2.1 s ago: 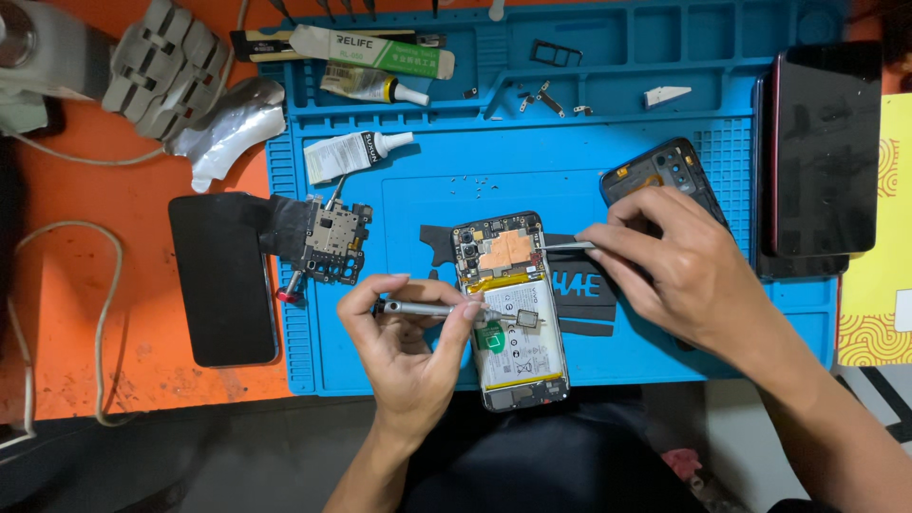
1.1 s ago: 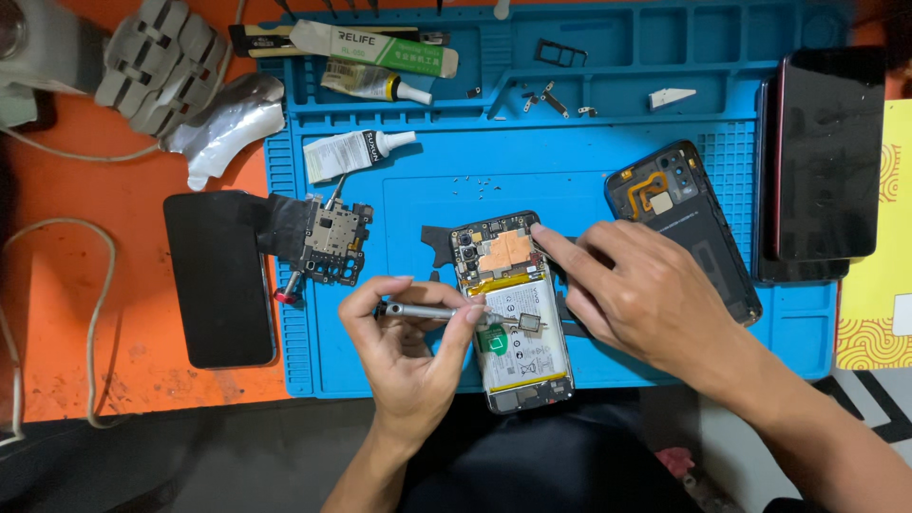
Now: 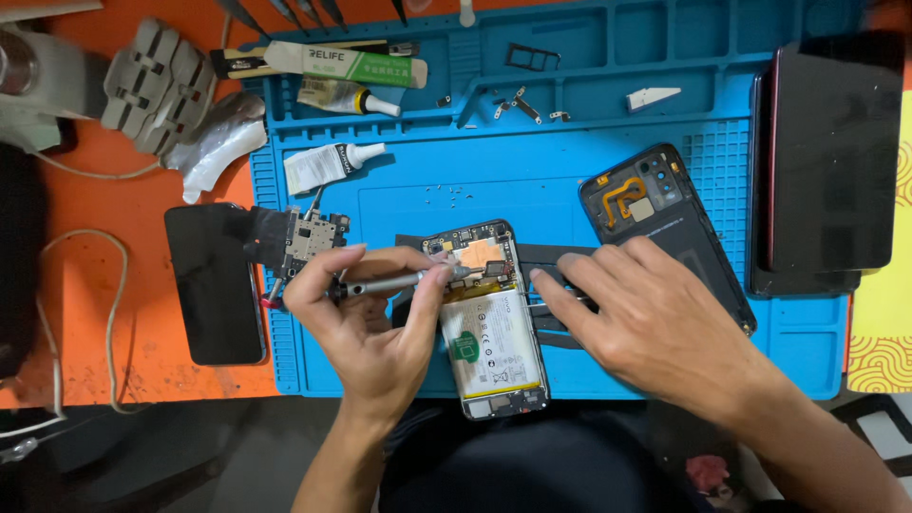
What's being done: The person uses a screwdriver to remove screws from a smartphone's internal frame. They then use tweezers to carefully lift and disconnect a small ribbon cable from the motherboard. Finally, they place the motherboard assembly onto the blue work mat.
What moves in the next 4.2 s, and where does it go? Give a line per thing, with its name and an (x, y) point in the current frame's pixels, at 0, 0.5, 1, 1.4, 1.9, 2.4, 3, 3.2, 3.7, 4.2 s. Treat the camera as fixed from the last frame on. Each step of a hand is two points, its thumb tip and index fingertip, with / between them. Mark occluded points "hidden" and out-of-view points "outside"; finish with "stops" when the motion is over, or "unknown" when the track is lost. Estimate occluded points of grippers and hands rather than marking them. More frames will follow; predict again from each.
silver precision screwdriver: (406, 281) (451, 297) hidden hidden hidden hidden hidden hidden (458, 367) (440, 331)
metal tweezers: (544, 304) (546, 303) (584, 297) (578, 291) hidden hidden hidden hidden (554, 338) (528, 252)
left hand: (442, 270)/(366, 257) (498, 294)/(457, 273) (564, 286)/(553, 261) (526, 290)/(562, 277) (535, 285)/(547, 278) (514, 285)/(532, 288) (511, 308)/(534, 302) (503, 305)/(530, 289) (453, 387)/(424, 378) (441, 348)/(450, 325)
right hand: (566, 299)/(541, 271) (564, 299)/(545, 274) (555, 289)/(557, 270) (553, 290)/(584, 298) (548, 292)/(576, 291) (553, 300)/(567, 287) (556, 292)/(571, 287) (554, 281)/(572, 283) (537, 288)/(518, 255) (548, 260)/(525, 224)

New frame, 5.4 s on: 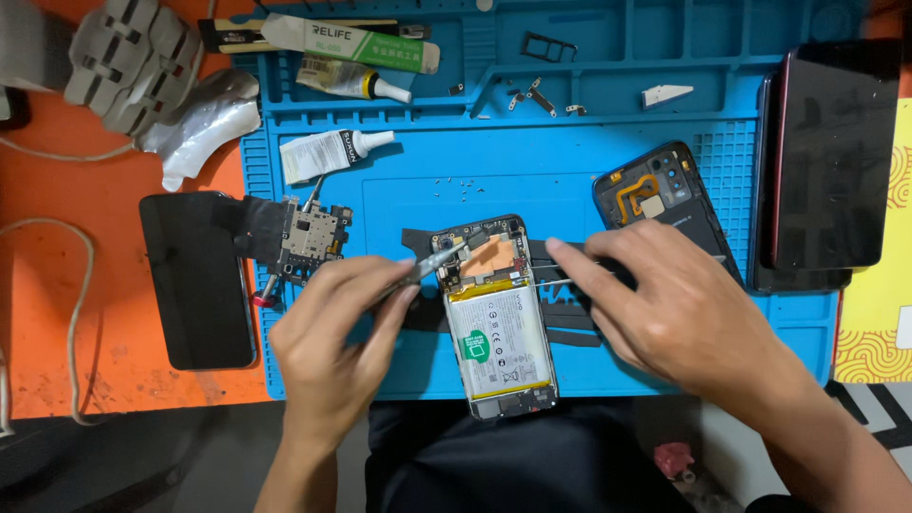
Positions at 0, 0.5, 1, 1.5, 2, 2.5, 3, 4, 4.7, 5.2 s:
silver precision screwdriver: (409, 278) (367, 263) stops
metal tweezers: (567, 282) (639, 302) (549, 344) (427, 315) (441, 315) (450, 326) (455, 329) (461, 335) (454, 330) (455, 332)
left hand: (413, 287)/(406, 262) (364, 278)/(361, 270) (493, 371)/(489, 356) (486, 284)/(479, 245) (490, 278)/(493, 276) (502, 289)/(503, 281) (504, 290)/(507, 278) (505, 290)/(505, 279) stops
right hand: (593, 282)/(555, 241) (606, 313)/(617, 286) (576, 347)/(581, 320) (525, 298)/(529, 264) (515, 305)/(526, 265) (520, 302)/(525, 264) stops

